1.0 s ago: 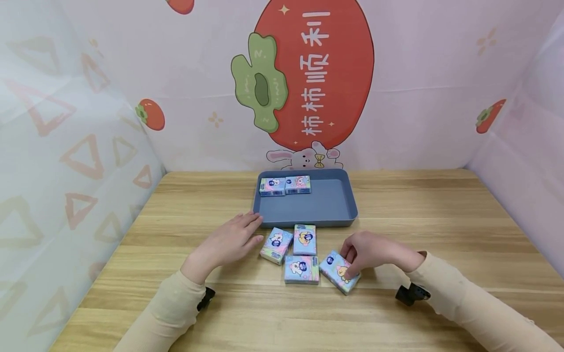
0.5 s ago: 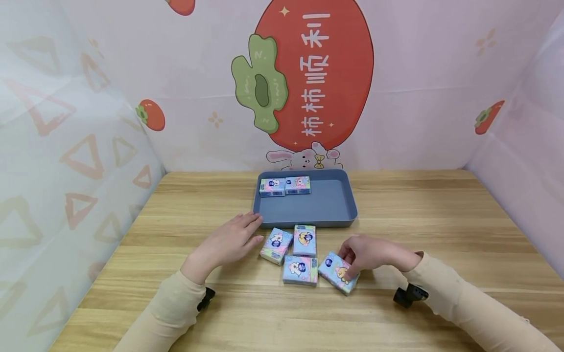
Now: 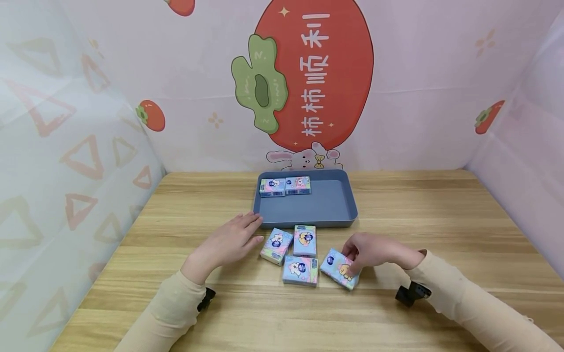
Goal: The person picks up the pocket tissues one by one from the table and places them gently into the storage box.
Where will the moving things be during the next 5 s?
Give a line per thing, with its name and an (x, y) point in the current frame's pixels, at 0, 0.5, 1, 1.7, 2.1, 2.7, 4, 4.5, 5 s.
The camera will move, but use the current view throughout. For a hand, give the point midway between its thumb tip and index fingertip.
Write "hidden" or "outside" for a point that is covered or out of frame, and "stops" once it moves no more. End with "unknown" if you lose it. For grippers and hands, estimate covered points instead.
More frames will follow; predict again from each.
blue pocket tissue pack with orange cartoon: (340, 269) (342, 265) (341, 259) (343, 246) (342, 233) (340, 219) (336, 194) (332, 186) (332, 184)
right hand: (342, 271) (345, 267) (342, 260) (343, 243) (343, 230) (341, 217) (337, 191) (332, 182) (331, 180)

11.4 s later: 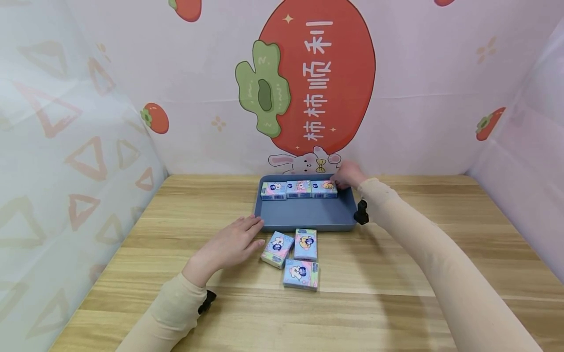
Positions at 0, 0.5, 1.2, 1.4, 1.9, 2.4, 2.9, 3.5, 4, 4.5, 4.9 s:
right hand: (330, 179) (331, 180) (323, 195) (321, 200) (316, 218) (310, 236) (307, 254) (305, 271) (304, 276) stops

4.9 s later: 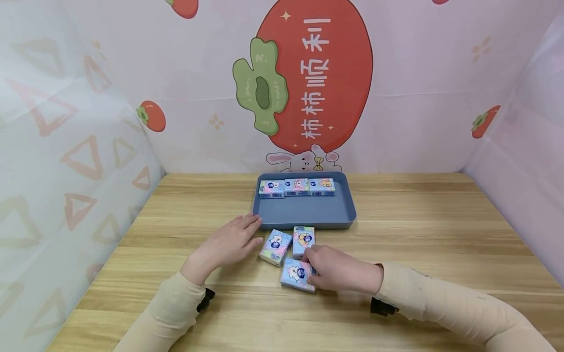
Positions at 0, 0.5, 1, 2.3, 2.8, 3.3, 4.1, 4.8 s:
blue pocket tissue pack with white cartoon: (299, 276) (299, 277) (299, 277) (301, 240) (301, 224) (298, 212) (293, 204) (290, 200)
right hand: (302, 274) (301, 277) (299, 274) (303, 235) (303, 219) (300, 207) (295, 199) (291, 193)

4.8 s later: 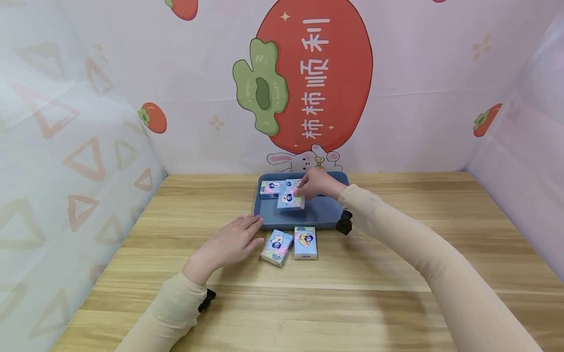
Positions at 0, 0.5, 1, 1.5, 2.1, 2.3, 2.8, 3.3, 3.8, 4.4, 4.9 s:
blue pocket tissue pack with white cartoon: (291, 200) (285, 202) (281, 202) (277, 202) (273, 202) stops
right hand: (291, 193) (286, 193) (281, 195) stops

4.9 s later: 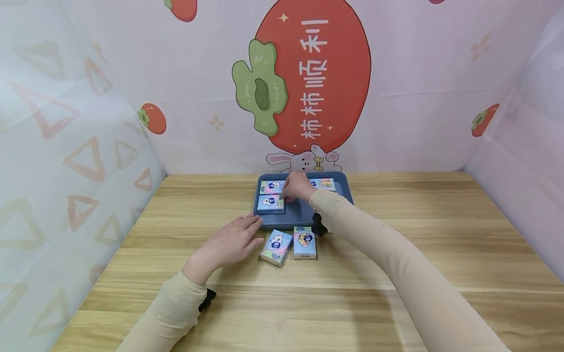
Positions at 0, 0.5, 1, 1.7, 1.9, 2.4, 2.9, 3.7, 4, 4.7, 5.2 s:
right hand: (277, 195) (281, 195) (283, 202) (290, 219) (293, 225) (302, 233) (304, 237) (305, 243) (305, 244) stops

